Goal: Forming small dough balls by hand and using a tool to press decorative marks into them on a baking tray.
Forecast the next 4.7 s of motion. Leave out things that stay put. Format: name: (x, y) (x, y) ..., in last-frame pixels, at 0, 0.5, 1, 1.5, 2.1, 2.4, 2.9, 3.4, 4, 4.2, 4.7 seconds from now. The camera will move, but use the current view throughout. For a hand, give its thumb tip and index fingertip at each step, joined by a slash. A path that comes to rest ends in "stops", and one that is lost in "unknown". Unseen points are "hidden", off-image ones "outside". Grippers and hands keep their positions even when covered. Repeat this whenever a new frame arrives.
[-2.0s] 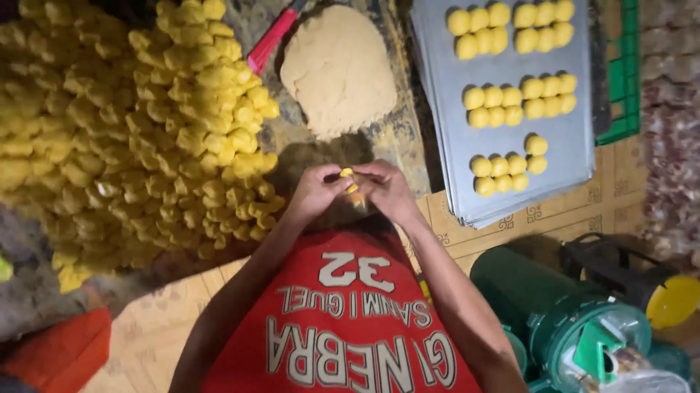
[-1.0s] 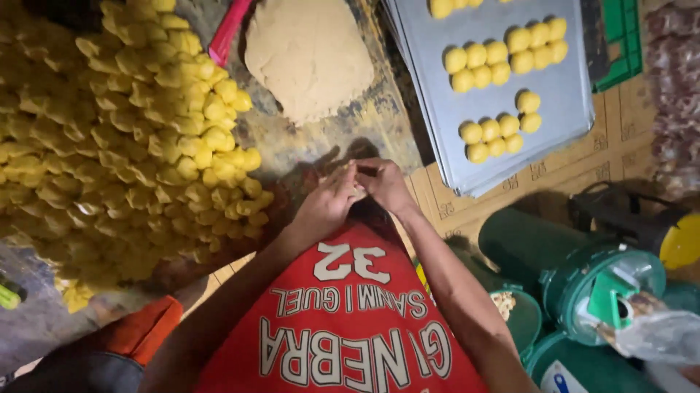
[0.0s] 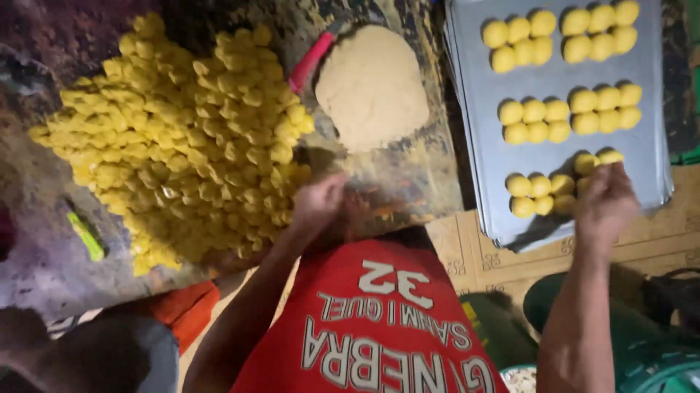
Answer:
small yellow dough ball: hidden (311, 171) (370, 174) (384, 183) (383, 188) (382, 191) (381, 195) (615, 185) (605, 186) stops
small yellow dough ball: hidden hidden hidden hidden hidden hidden hidden hidden (326, 134) (343, 189) (347, 174)
left hand: (338, 184)/(342, 173) (299, 178)/(293, 171) (366, 183)/(364, 174) (380, 189)/(380, 172) (379, 184)/(381, 175) (389, 190)/(393, 181) (377, 171)/(383, 151) (399, 187)/(406, 178) (321, 149)/(323, 143) (338, 182)/(336, 167) (352, 170)/(342, 164)
right hand: (609, 174)/(606, 173) (401, 145)/(402, 135) (382, 162)/(382, 160) (381, 184)/(381, 173) (383, 192)/(378, 178) (391, 190)/(391, 182) (386, 195)/(389, 186) (626, 193)/(633, 187) (431, 176)/(430, 171) (401, 141)/(403, 129) (362, 170)/(361, 168)

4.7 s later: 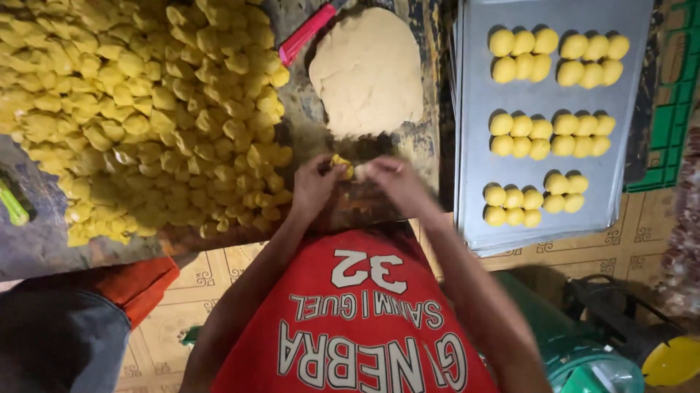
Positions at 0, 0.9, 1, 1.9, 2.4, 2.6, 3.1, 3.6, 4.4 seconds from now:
small yellow dough ball: (342, 167) (366, 174) (368, 176) (384, 195) (388, 194) (443, 190) (593, 180) stops
small yellow dough ball: hidden hidden hidden (354, 170) (364, 174) (371, 174) (379, 188) (330, 184) (377, 172)
left hand: (347, 163)/(336, 154) (360, 194)/(360, 174) (367, 188)/(366, 172) (391, 206)/(397, 185) (371, 180)/(373, 165) (379, 183)/(378, 173) (386, 198)/(386, 183) (336, 193)/(334, 179) (380, 186)/(375, 166)
right hand: (364, 167)/(361, 164) (366, 185)/(366, 174) (368, 187)/(373, 170) (393, 194)/(392, 185) (406, 200)/(413, 192) (554, 197)/(554, 194) (596, 190)/(598, 185) (410, 118)/(418, 111) (379, 179)/(379, 163)

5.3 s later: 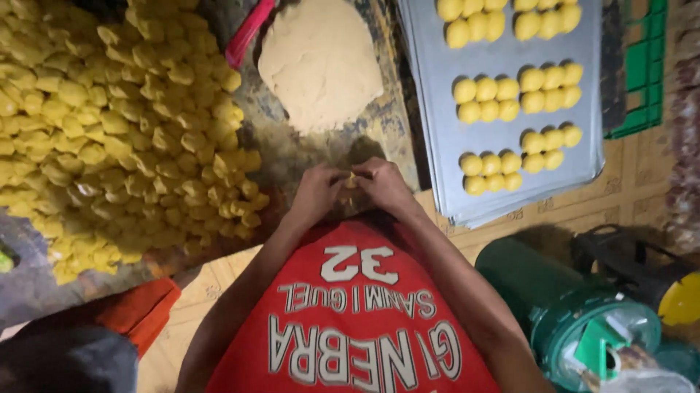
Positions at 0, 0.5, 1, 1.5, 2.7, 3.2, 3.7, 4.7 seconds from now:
pink-handled knife: (250, 29) (250, 29) (250, 29) (250, 29) (510, 185) (535, 189) (508, 202) (603, 179)
metal baking tray with dough balls: (507, 90) (507, 90) (507, 90) (507, 90) (507, 90) (507, 90) (507, 88) (512, 139)
small yellow dough ball: (552, 139) (552, 139) (552, 139) (552, 139) (552, 139) (552, 139) (552, 139) (581, 126)
small yellow dough ball: (553, 158) (553, 158) (553, 158) (553, 158) (553, 158) (553, 158) (553, 158) (602, 138)
small yellow dough ball: (571, 135) (571, 135) (571, 135) (571, 135) (571, 135) (571, 135) (571, 135) (594, 106)
small yellow dough ball: (351, 177) (347, 180) (583, 161) (631, 142) hidden hidden (594, 146) (647, 136)
left hand: (346, 182)/(350, 171) (339, 184)/(344, 161) (375, 174)/(383, 147) (377, 173)/(382, 136) (493, 233)/(503, 201) (422, 153)/(429, 148) outside (399, 140)/(395, 123)
right hand: (354, 180)/(350, 172) (352, 181)/(352, 171) (585, 162)/(590, 162) (616, 152)/(607, 148) (505, 207)/(500, 199) (565, 189)/(534, 189) (536, 200)/(527, 197) (602, 204)/(631, 193)

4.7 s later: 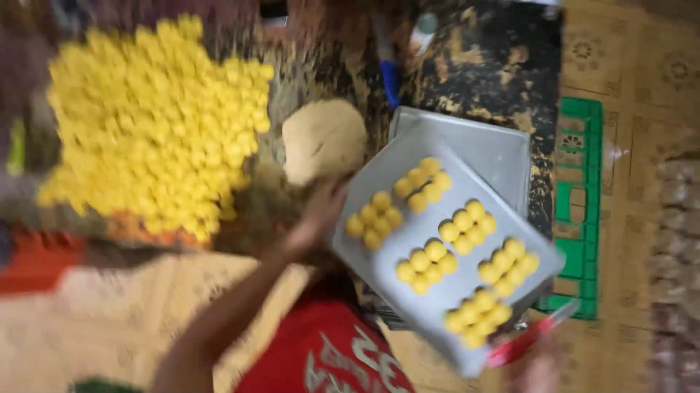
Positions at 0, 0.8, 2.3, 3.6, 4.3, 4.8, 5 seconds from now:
pink-handled knife: (529, 337) (417, 237) (404, 264) (387, 273) (382, 282) (403, 292) (400, 311)
small yellow dough ball: (502, 260) (497, 227) stops
small yellow dough ball: (515, 275) (514, 231) stops
small yellow dough ball: (514, 248) (500, 212) stops
small yellow dough ball: (528, 263) (510, 209) (520, 219) stops
left hand: (348, 183)/(353, 177) (406, 212)/(411, 188) (402, 204)/(403, 189) (382, 194)/(385, 181) (379, 197)/(380, 183) (388, 259)/(397, 244) (395, 269)/(399, 251)
right hand: (504, 333)/(530, 334) (404, 224)/(414, 203) (393, 211)/(400, 190) (379, 224)/(386, 201) (377, 230)/(381, 204) (395, 287)/(401, 262) (392, 298)/(394, 278)

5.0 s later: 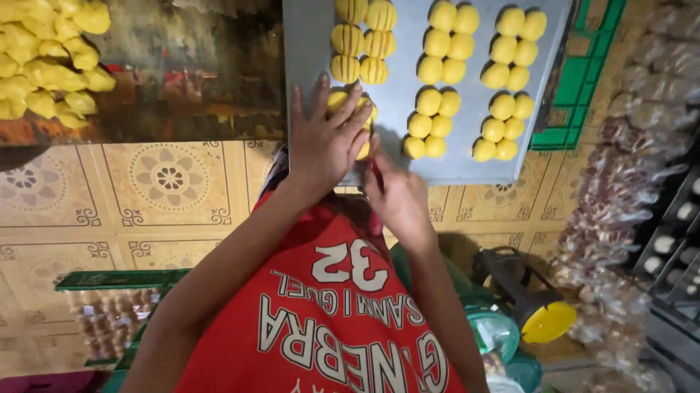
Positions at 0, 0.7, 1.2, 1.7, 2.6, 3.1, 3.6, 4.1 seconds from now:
pink-handled knife: (375, 177) (365, 182) (358, 183) (351, 182) (337, 194) (372, 190) (408, 185) (502, 66)
left hand: (368, 131)/(371, 103) (357, 141)/(363, 113) (351, 131)/(356, 110) (338, 142)/(347, 110) (329, 135)/(332, 105) (325, 121)/(330, 94) (335, 140)/(337, 110) (490, 34)/outside
right hand: (367, 171)/(367, 143) (354, 169)/(357, 159) (355, 160)/(359, 123) (341, 172)/(348, 138) (328, 159)/(336, 125) (326, 156)/(332, 115) (402, 200)/(401, 181) (503, 47)/(526, 10)

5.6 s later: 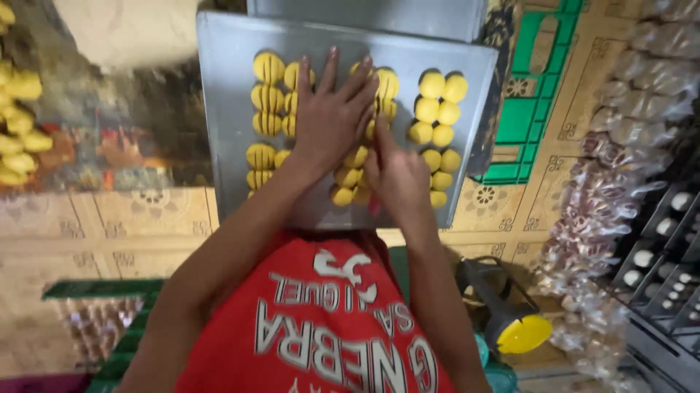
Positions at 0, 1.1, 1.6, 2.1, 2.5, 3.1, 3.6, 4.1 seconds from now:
pink-handled knife: (375, 186) (356, 176) (357, 222) (367, 241) (374, 253) (373, 261) (375, 281) hidden
left hand: (374, 104)/(379, 76) (359, 109)/(362, 76) (348, 112)/(356, 85) (345, 120)/(350, 99) (374, 193)/(381, 173) (375, 203)/(380, 181) (370, 216)/(374, 192) (365, 213)/(372, 194)
right hand: (375, 155)/(379, 113) (355, 126)/(363, 80) (355, 178)/(361, 135) (344, 175)/(350, 131) (368, 219)/(377, 190) (370, 220)/(382, 189) (374, 276)/(377, 245) (359, 252)/(364, 221)

